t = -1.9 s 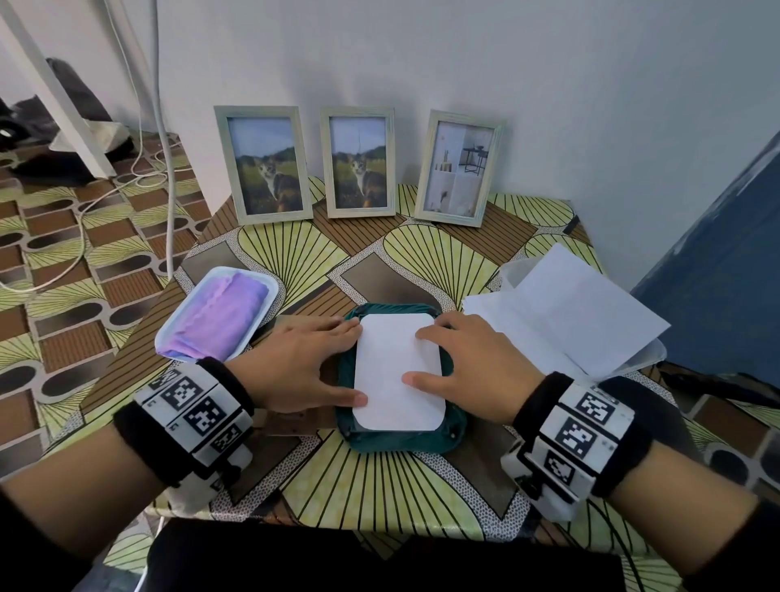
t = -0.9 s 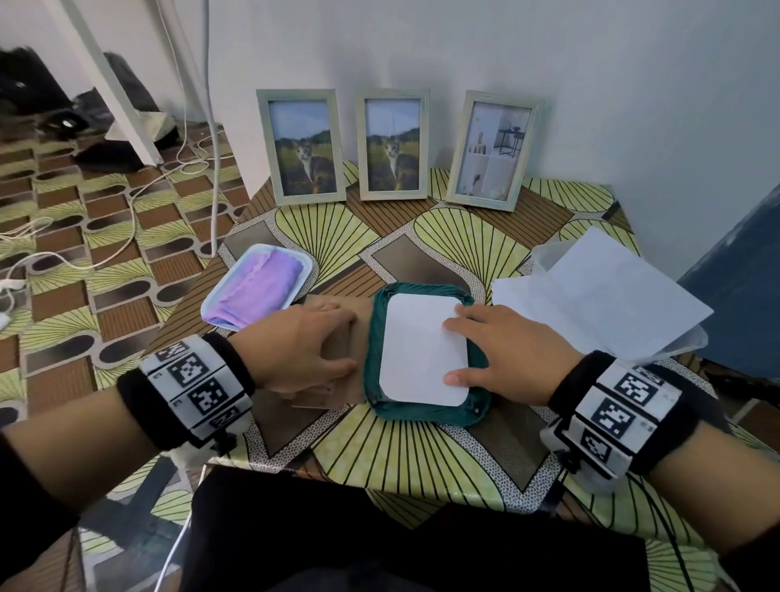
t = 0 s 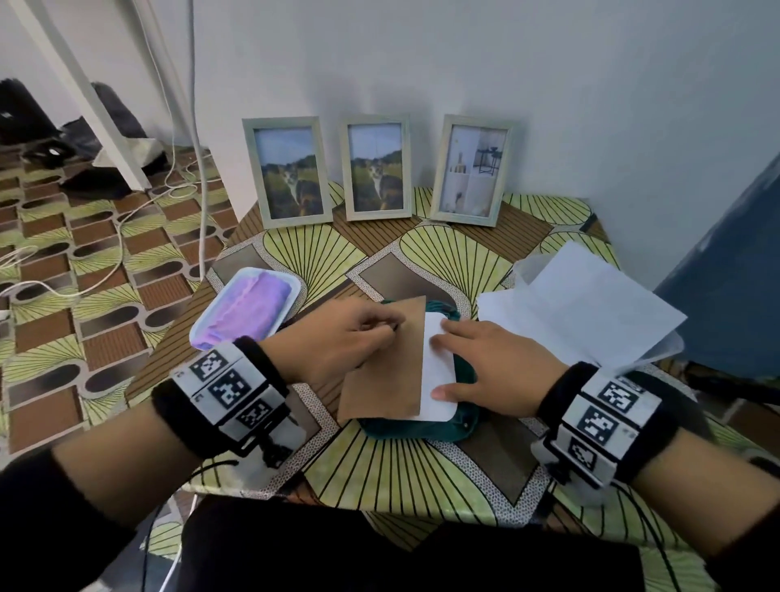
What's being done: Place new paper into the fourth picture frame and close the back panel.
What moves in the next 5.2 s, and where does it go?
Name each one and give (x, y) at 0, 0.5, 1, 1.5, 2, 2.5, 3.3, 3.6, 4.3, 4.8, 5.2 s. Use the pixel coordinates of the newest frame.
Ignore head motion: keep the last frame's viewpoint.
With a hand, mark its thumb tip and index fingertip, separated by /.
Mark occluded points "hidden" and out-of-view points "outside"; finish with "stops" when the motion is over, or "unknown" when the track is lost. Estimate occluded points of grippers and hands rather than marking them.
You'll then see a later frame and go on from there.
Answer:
green woven picture frame: (418, 372) (418, 372) (418, 372) (418, 372) (418, 372) (418, 372) (418, 372) (418, 372) (419, 367) (405, 376) (401, 376)
brown cardboard back panel: (386, 363) (400, 361) (395, 362) (400, 363) (413, 364) (414, 364) (416, 365) (418, 364) (418, 365) (403, 372) (399, 373)
left hand: (392, 329)/(409, 326) (412, 302)/(409, 319) (352, 412)/(365, 344) (373, 408)/(368, 352) (394, 411)/(365, 390) (396, 414)/(371, 392) (393, 426)/(377, 384) (396, 423)/(375, 386) (382, 344)/(389, 308) (366, 363)/(380, 320) (361, 372)/(371, 340)
right hand: (431, 389)/(427, 335) (446, 369)/(428, 328) (456, 398)/(444, 342) (458, 400)/(446, 342) (456, 399)/(444, 343) (454, 395)/(444, 343) (453, 396)/(441, 348) (455, 396)/(445, 344) (449, 361)/(444, 329) (432, 376)/(432, 339) (424, 328)/(424, 313)

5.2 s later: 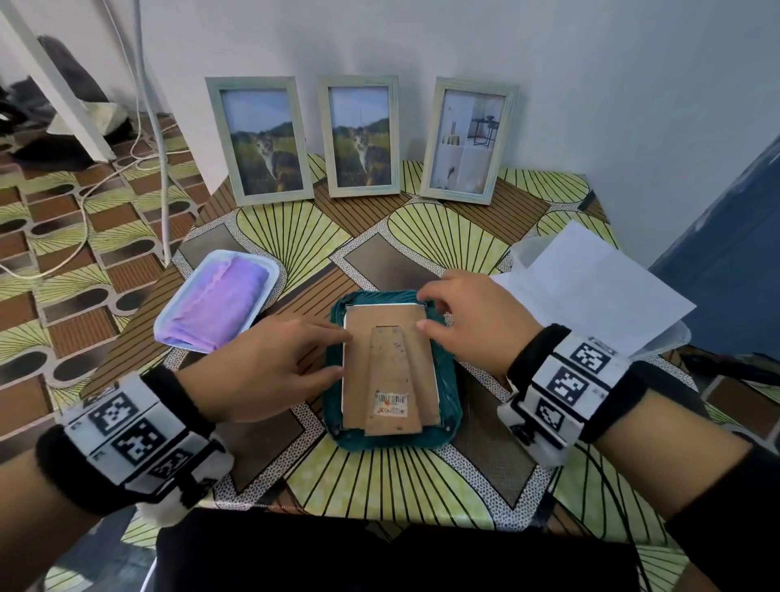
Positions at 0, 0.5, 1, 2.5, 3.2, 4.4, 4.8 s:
left hand: (347, 369)/(358, 332) (352, 306)/(348, 301) (363, 321)/(351, 297) (358, 327)/(349, 307) (356, 324)/(352, 313) (349, 434)/(348, 427) (353, 435)/(350, 427)
right hand: (416, 318)/(415, 302) (418, 310)/(424, 299) (412, 315)/(420, 294) (414, 320)/(416, 304) (421, 328)/(419, 304) (425, 423)/(421, 391) (434, 425)/(427, 385)

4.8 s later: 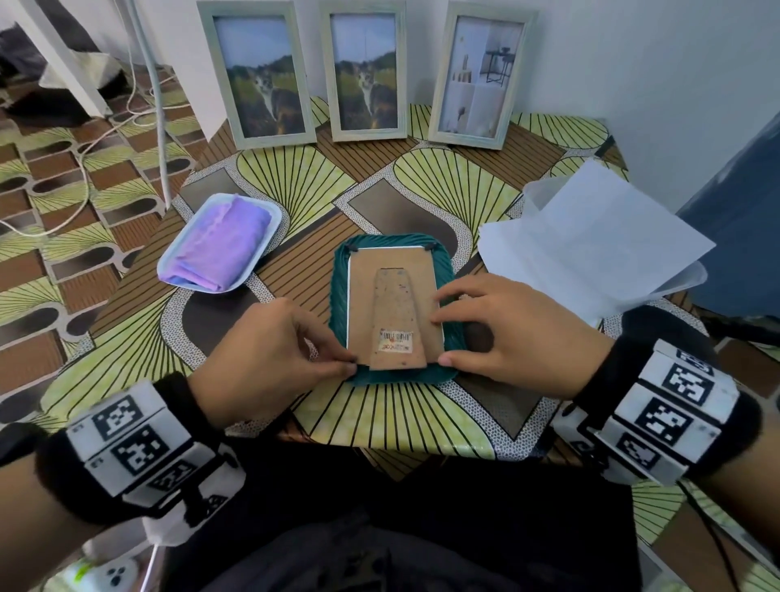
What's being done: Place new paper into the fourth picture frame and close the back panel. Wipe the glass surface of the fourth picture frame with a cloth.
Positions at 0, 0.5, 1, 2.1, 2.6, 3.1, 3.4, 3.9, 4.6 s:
green woven picture frame: (395, 309) (399, 310) (389, 296) (387, 302) (384, 315) (379, 300) (384, 230) (379, 291) (375, 296)
brown cardboard back panel: (394, 308) (399, 307) (389, 293) (386, 300) (383, 311) (379, 295) hidden hidden hidden
left hand: (358, 370)/(354, 362) (360, 370)/(355, 364) (368, 360)/(360, 351) (382, 381)/(408, 289) (335, 380)/(376, 301) (361, 373)/(379, 288) (357, 234)/(392, 215) (329, 333)/(344, 298) (243, 280)/(250, 231)
right hand: (438, 361)/(432, 325) (433, 363)/(461, 367) (438, 340)/(446, 339) (448, 262)/(424, 242) (461, 325)/(461, 300) (462, 292)/(462, 274) (447, 233)/(464, 173) (406, 325)/(419, 252) (395, 346)/(417, 250)

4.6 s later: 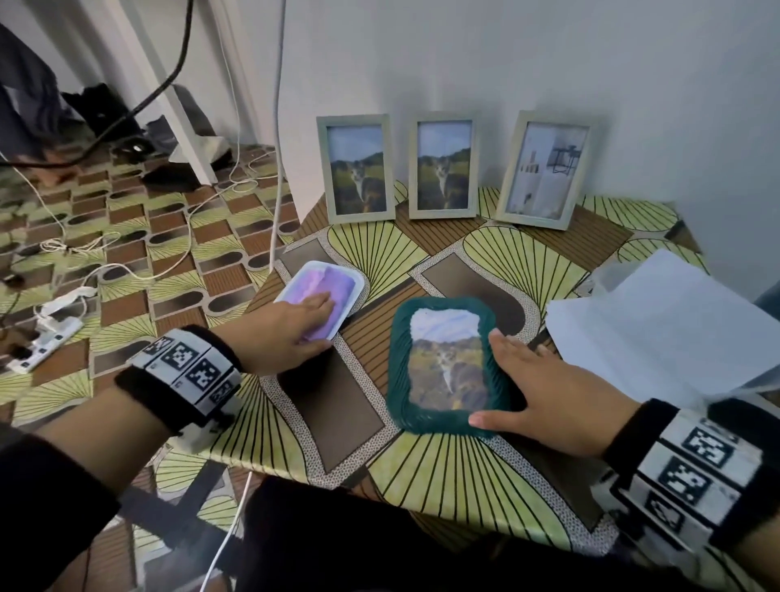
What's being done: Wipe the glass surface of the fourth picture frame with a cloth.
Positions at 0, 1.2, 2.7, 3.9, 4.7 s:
purple cloth: (319, 299) (452, 322) (448, 314) (448, 322) (428, 332)
left hand: (332, 339)/(339, 295) (458, 347)/(446, 352) (413, 385)/(420, 301) (410, 376)/(412, 293) (415, 377)/(418, 300)
right hand: (468, 415)/(489, 324) (494, 369)/(511, 311) (473, 331)/(449, 295) (474, 350)/(434, 315) (438, 366)/(404, 322)

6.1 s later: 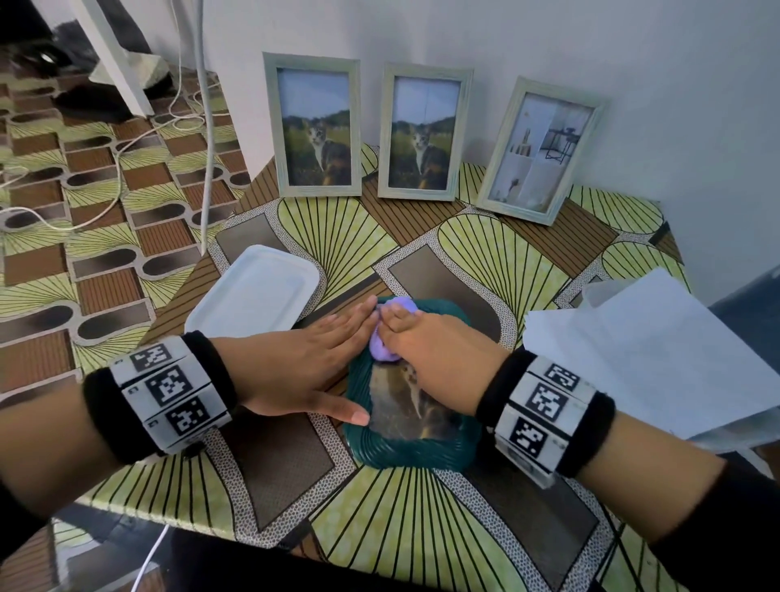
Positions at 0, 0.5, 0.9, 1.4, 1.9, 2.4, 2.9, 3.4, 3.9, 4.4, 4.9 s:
purple cloth: (390, 330) (402, 419) (447, 383) (411, 339) (388, 406) (451, 371) (424, 347) (392, 355) (405, 367) (421, 390) (440, 389)
left hand: (374, 413)/(382, 307) (372, 415)/(381, 310) (373, 417)/(381, 310) (372, 414)/(380, 308) (373, 414)/(380, 309) (373, 418)/(383, 310) (375, 415)/(383, 308) (375, 413)/(385, 308) (375, 416)/(386, 308) (377, 414)/(391, 304) (467, 431)/(436, 370)
right hand: (402, 347)/(368, 308) (437, 438)/(380, 408) (477, 393)/(424, 354) (438, 354)/(405, 317) (403, 417)/(361, 375) (487, 385)/(433, 349) (445, 350)/(420, 311) (415, 378)/(387, 341) (428, 397)/(400, 350) (441, 374)/(417, 340) (464, 429)/(446, 355)

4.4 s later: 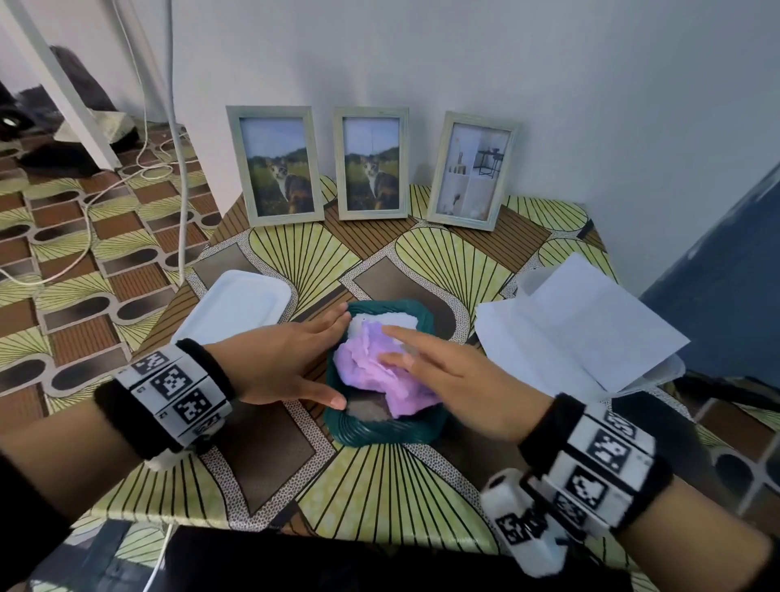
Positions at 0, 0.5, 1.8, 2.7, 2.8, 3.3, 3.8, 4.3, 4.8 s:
green woven picture frame: (384, 372) (387, 371) (387, 371) (396, 362) (401, 348) (445, 224) (453, 225) (537, 154) (591, 138)
purple cloth: (381, 369) (400, 368) (240, 327) (242, 325) (242, 325) (242, 325) (242, 325) (242, 325) hidden
left hand: (349, 401)/(355, 307) (425, 400)/(398, 358) (257, 364)/(262, 306) (361, 371)/(377, 319) (364, 351)/(377, 286) (373, 199)/(382, 179) (393, 229)/(401, 150) (475, 168)/(495, 61) (538, 145)/(561, 72)
right hand: (397, 354)/(377, 331) (427, 406)/(407, 345) (421, 379)/(411, 343) (431, 346)/(435, 338) (442, 332)/(445, 317) (498, 208)/(460, 199) (509, 206)/(503, 180) (600, 134)/(591, 122) (635, 140)/(641, 118)

